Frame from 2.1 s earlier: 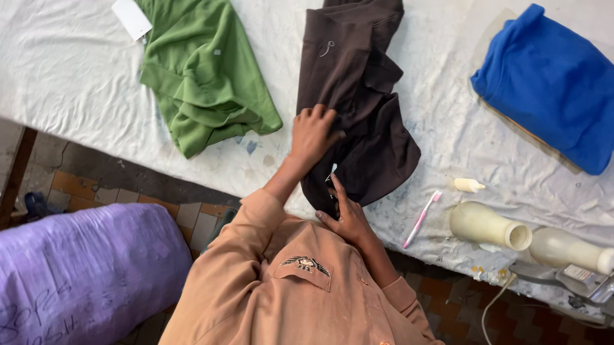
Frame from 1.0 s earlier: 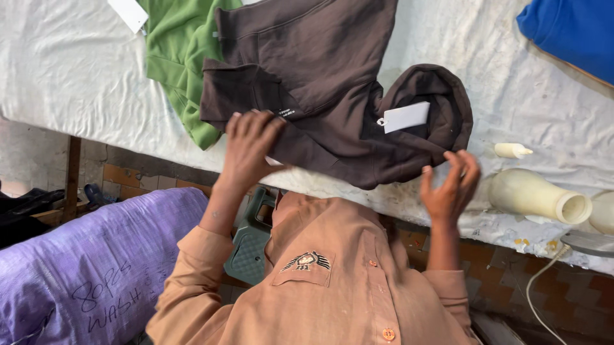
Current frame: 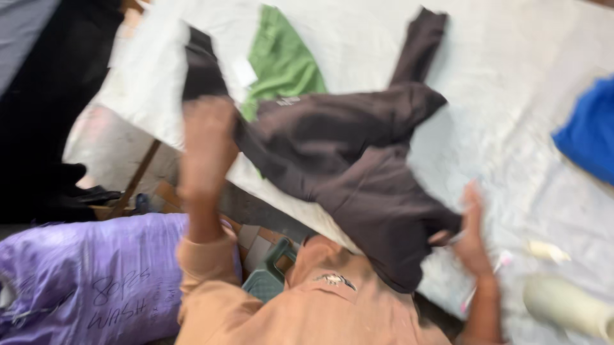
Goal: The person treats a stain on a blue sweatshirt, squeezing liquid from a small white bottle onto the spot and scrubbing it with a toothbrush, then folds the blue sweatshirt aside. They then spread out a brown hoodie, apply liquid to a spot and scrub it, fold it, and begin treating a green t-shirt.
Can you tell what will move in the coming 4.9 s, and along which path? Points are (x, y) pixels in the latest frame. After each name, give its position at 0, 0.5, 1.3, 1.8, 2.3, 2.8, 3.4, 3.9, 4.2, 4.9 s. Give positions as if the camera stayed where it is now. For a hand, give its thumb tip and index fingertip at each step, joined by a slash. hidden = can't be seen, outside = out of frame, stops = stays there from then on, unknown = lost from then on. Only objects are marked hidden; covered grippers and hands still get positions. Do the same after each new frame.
brown hoodie: (336, 158) (353, 154) (341, 117) (329, 282) (344, 293) (438, 143) (431, 139) (396, 202) (409, 192) (408, 187)
left hand: (233, 128)/(233, 105) (303, 209)/(313, 180) (246, 130)/(245, 117) (198, 292)/(184, 276) (213, 255)/(232, 252) (378, 72)/(366, 63) (347, 163)/(331, 168) (295, 248)/(279, 248) (420, 163)/(417, 147) (424, 152)/(425, 107)
right hand: (426, 235)/(472, 188) (443, 186)/(433, 162) (439, 138)/(437, 121) (466, 336)/(436, 304) outside outside (488, 219)/(502, 221) (421, 334)/(445, 342) (440, 182)/(464, 165) (442, 159)/(486, 133)

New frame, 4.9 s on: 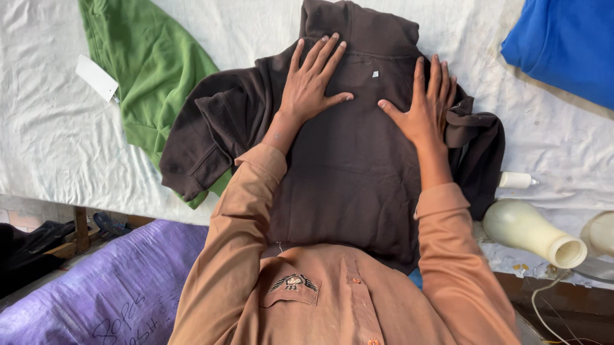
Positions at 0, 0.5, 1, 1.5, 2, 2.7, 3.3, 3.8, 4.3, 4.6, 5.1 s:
brown hoodie: (350, 149) (351, 143) (339, 141) (348, 142) (346, 171) (345, 180) stops
left hand: (357, 103)/(343, 43) (354, 112)/(343, 50) (352, 115)/(344, 52) (324, 52)/(293, 31) (312, 148)/(287, 152) (355, 187)/(343, 142) (353, 227)/(358, 201) (350, 211)/(351, 185) (343, 213)/(346, 191) (341, 215)/(344, 194) (345, 188)/(336, 168)
right hand: (379, 103)/(421, 57) (386, 101)/(414, 76) (354, 84)/(363, 68) (390, 86)/(428, 66) (391, 150)/(410, 148) (346, 194)/(379, 164) (474, 256)/(475, 254) (553, 278)/(563, 276) (568, 277)/(578, 278) (551, 238)/(583, 248) (542, 272)/(577, 294)

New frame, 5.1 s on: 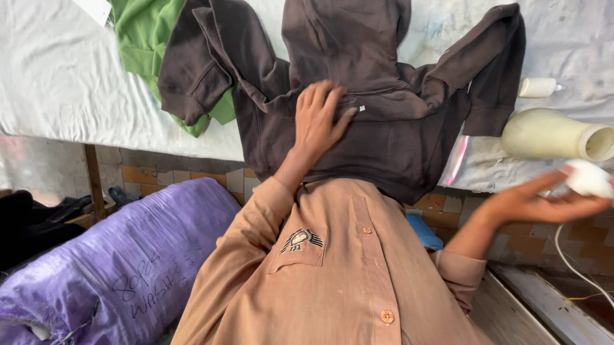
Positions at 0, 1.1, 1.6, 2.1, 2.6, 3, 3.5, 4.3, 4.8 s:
pink and white toothbrush: (458, 160) (458, 160) (458, 160) (458, 160) (458, 160) (477, 166) (368, 117) (354, 120) (357, 121)
small white squeeze bottle: (587, 179) (365, 115) (358, 114) (507, 163) (546, 164) stops
left hand: (350, 112)/(340, 90) (336, 135)/(333, 111) (335, 134)/(332, 110) (331, 132)/(328, 109) (357, 108)/(349, 79) (360, 115)/(344, 67) (350, 115)/(348, 68) stops
right hand: (567, 174)/(608, 192) (367, 121)/(371, 109) (362, 118)/(366, 105) (498, 164)/(520, 169) (514, 170)/(541, 177) (477, 173)/(482, 173) (374, 125)/(369, 102) (371, 128)/(365, 110) (368, 128)/(362, 108)

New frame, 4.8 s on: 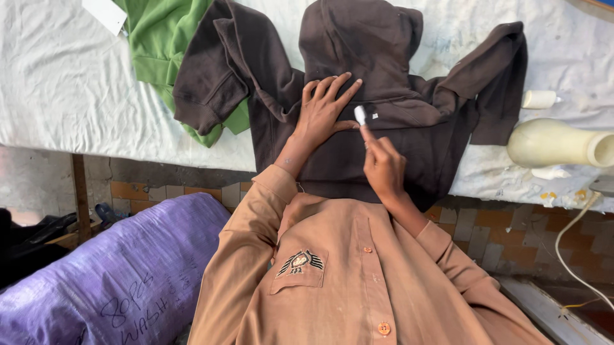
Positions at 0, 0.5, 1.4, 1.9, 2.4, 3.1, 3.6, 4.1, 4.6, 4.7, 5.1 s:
pink and white toothbrush: (367, 132) (377, 127) (381, 124) (371, 124) (380, 122) (450, 145) (531, 185) (521, 182) stops
left hand: (359, 130)/(360, 80) (359, 130)/(361, 80) (359, 131)/(363, 83) (350, 123)/(361, 93) (348, 131)/(361, 91) (348, 126)/(363, 96) (373, 123)/(375, 111) (360, 122)/(361, 118) (242, 194)/(242, 192) (220, 165)/(218, 163) (184, 147)/(176, 144)
right hand: (377, 140)/(372, 120) (379, 133)/(380, 115) (380, 131)/(378, 115) (382, 130)/(372, 108) (378, 128)/(378, 110) (441, 149)/(455, 133) (522, 184)/(554, 178) (378, 132)/(376, 106) (374, 127)/(369, 110) (375, 128)/(370, 111) (393, 124)/(391, 114)

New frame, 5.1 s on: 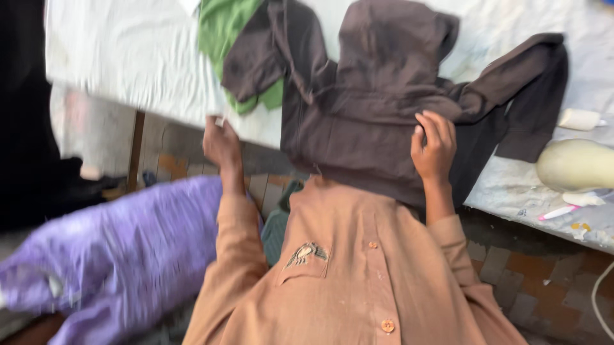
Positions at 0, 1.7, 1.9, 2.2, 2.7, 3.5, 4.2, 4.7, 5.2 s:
brown hoodie: (384, 120) (396, 86) (403, 87) (394, 82) (383, 78) (388, 87) (405, 93) (411, 84) (424, 67)
left hand: (226, 118)/(220, 114) (269, 37)/(237, 21) (258, 63)/(225, 49) (231, 79)/(223, 80) outside (337, 115)/(339, 85) (343, 53)/(337, 33) outside/(476, 10) (439, 11)/(472, 20)
right hand: (421, 127)/(420, 117) (611, 29)/outside unknown

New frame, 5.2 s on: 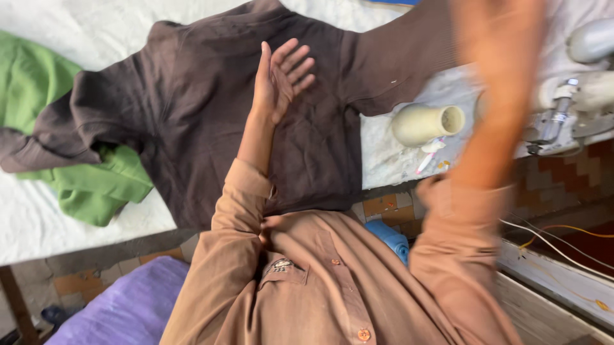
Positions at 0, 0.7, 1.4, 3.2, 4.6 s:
brown hoodie: (259, 115) (257, 120) (254, 117) (270, 131) (272, 112)
left hand: (256, 46)/(290, 40) (179, 95)/(161, 79) outside (159, 110)/(154, 112) (215, 2)/(189, 6)
right hand: (379, 49)/outside (328, 132)/(344, 106) (363, 119)/(353, 102) (351, 68)/(369, 51) outside

